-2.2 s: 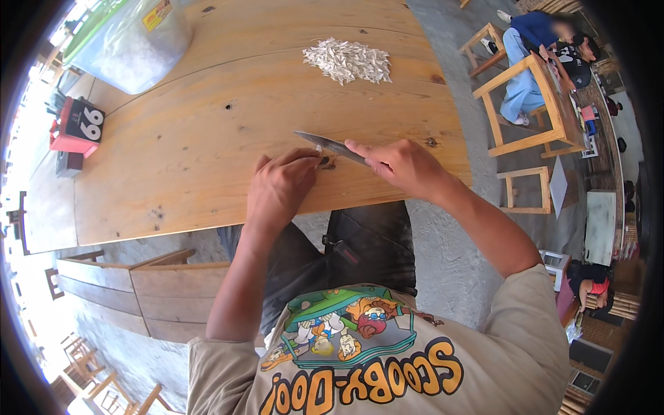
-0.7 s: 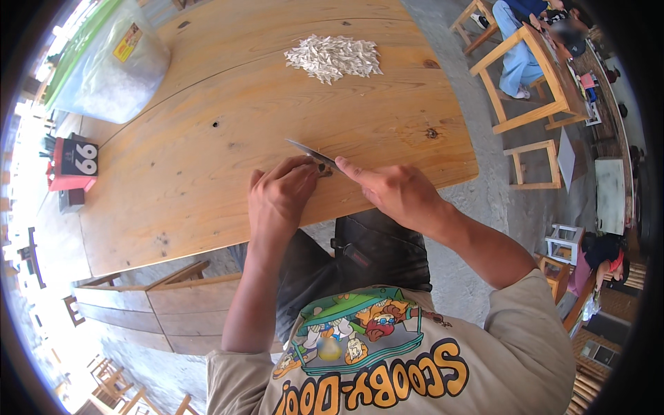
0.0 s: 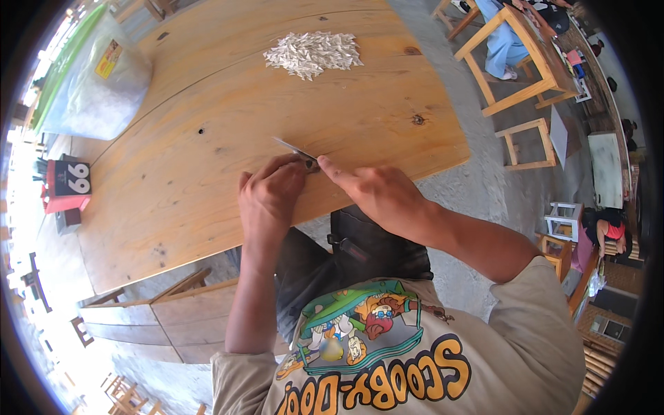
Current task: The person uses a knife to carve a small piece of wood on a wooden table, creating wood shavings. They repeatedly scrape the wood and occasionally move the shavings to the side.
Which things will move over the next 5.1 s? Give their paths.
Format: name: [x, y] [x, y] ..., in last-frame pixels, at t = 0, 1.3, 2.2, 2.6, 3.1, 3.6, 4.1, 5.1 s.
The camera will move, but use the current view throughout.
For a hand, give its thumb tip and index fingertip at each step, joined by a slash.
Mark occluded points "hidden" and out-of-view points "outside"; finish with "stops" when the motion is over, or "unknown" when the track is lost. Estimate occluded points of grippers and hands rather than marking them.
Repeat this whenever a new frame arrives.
kitchen knife: [313, 159] [323, 81] [326, 158] [335, 149] [330, 149] [328, 85] [341, 131] [333, 176]
left hand: [300, 173]/[300, 169] [303, 176]/[300, 170] [306, 179]/[306, 173] [305, 179]/[304, 173] [306, 181]/[306, 172] [307, 179]/[307, 173] [307, 182]/[308, 174] [315, 188]/[313, 174]
right hand: [352, 186]/[326, 156] [348, 95]/[324, 74] [370, 167]/[332, 152] [369, 160]/[335, 144] [367, 157]/[335, 143] [357, 97]/[332, 79] [377, 149]/[346, 118] [368, 219]/[348, 175]

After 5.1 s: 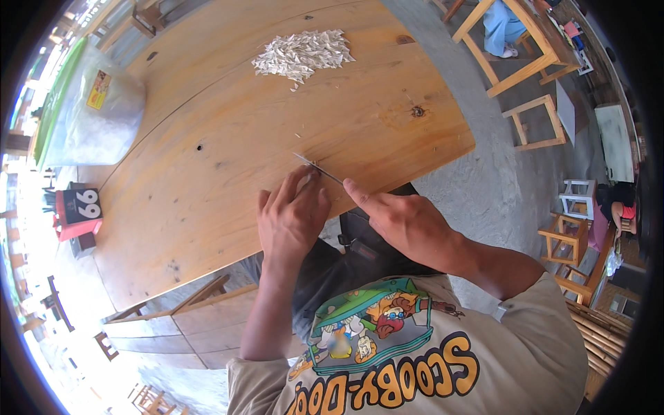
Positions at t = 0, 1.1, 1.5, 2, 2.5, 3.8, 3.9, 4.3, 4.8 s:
kitchen knife: [336, 179] [330, 162] [330, 136] [323, 83] [338, 160] [335, 160] [335, 157] [337, 158] [316, 84]
left hand: [320, 193]/[316, 178] [318, 192]/[315, 176] [316, 194]/[315, 179] [318, 198]/[317, 192] [320, 197]/[321, 183] stops
right hand: [376, 220]/[352, 178] [367, 189]/[338, 153] [363, 160]/[337, 126] [352, 103]/[326, 74] [384, 166]/[345, 152] [387, 158]/[340, 152] [386, 157]/[340, 147] [383, 158]/[343, 148] [351, 88]/[319, 77]

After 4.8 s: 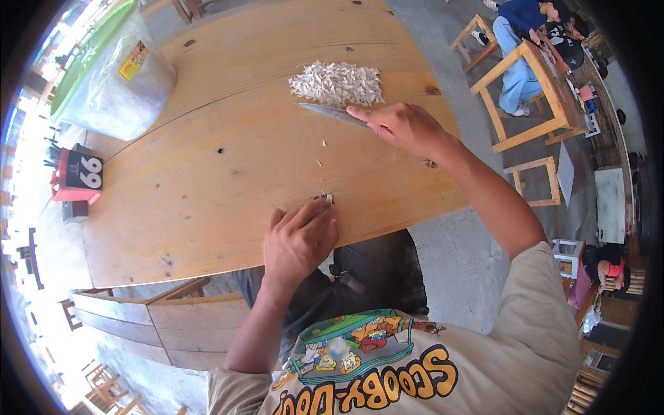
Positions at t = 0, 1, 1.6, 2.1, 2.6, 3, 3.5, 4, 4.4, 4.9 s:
kitchen knife: [344, 116] [361, 163] [352, 209] [352, 213] [353, 203] [354, 202] [355, 154] [351, 161] [359, 131] [362, 201]
right hand: [376, 127]/[349, 111] [391, 179]/[370, 156] [389, 237]/[367, 210] [389, 247]/[367, 214] [386, 232]/[366, 200] [390, 224]/[366, 196] [391, 180]/[364, 151] [385, 176]/[361, 153] [390, 146]/[366, 126] [399, 213]/[373, 195]

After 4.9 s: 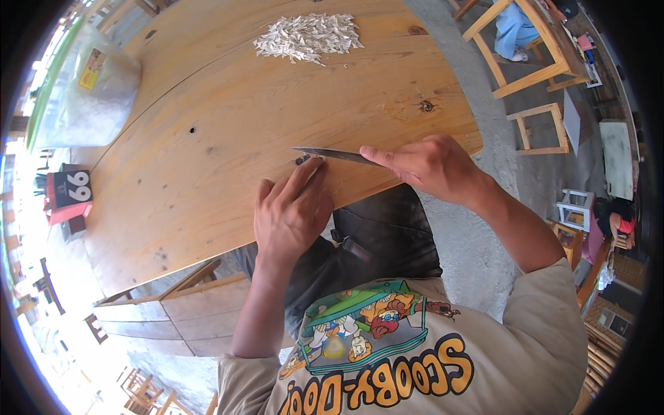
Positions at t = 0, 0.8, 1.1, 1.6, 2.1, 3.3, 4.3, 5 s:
kitchen knife: [352, 157] [344, 155] [353, 150] [350, 105] [340, 80] [339, 165] [331, 154] [425, 107]
left hand: [319, 196]/[322, 169] [318, 193]/[323, 169] [320, 190]/[322, 165] [320, 187]/[324, 162] [321, 191]/[323, 162] [331, 194]/[323, 165] [333, 193]/[326, 165] [319, 154]/[315, 144]
right hand: [396, 166]/[362, 148] [395, 168]/[357, 149] [395, 162]/[363, 143] [385, 118]/[358, 97] [375, 97]/[349, 72] [367, 205]/[356, 164] [354, 195]/[346, 155] [432, 116]/[427, 90]

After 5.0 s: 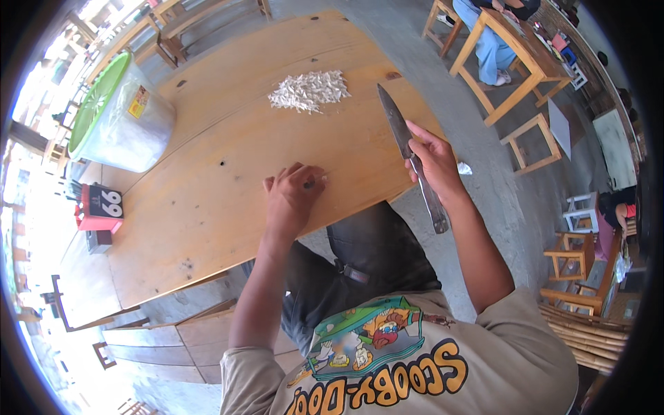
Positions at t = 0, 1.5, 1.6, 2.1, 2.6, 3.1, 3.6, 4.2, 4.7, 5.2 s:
kitchen knife: [403, 137] [404, 142] [404, 141] [306, 199] [293, 202] [294, 203] [290, 201] [323, 159] [391, 128] [392, 134]
left hand: [322, 183]/[319, 176] [272, 144]/[271, 144] [267, 155]/[266, 154] [260, 203]/[256, 197] [272, 220]/[264, 203] [275, 223]/[263, 203] [271, 226]/[264, 205] [255, 214]/[255, 197] [266, 190]/[265, 181] [292, 116]/[292, 110]
right hand: [408, 142]/[404, 124] [414, 153]/[404, 129] [414, 153]/[404, 130] [344, 224]/[311, 188] [342, 230]/[302, 199] [342, 233]/[303, 202] [338, 229]/[298, 198] [345, 179]/[323, 142] [396, 144]/[390, 110] [397, 149]/[391, 115]

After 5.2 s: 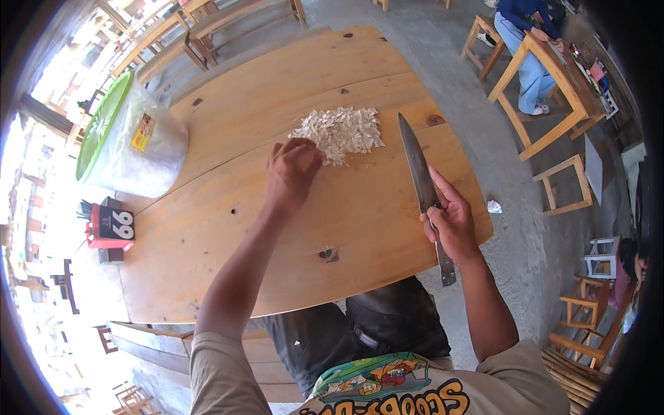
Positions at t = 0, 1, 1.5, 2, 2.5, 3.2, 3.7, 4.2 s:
kitchen knife: [426, 193] [427, 193] [426, 190] [435, 188] [363, 244] [320, 261] [315, 262] [315, 264]
small white triangular chip: hidden [314, 113] [304, 111] [290, 244] [294, 241] stops
left hand: [315, 157]/[316, 150] [307, 114]/[307, 113] [300, 114]/[299, 114] [275, 242]/[276, 237] [284, 248]/[283, 241] [293, 253]/[290, 249] [294, 262]/[293, 247] [294, 259]/[293, 249]
right hand: [429, 212]/[427, 169] [431, 216]/[427, 171] [431, 214]/[429, 170] [436, 205]/[435, 164] [377, 270]/[373, 230] [349, 304]/[332, 261] [348, 306]/[328, 264] [351, 309]/[328, 270]

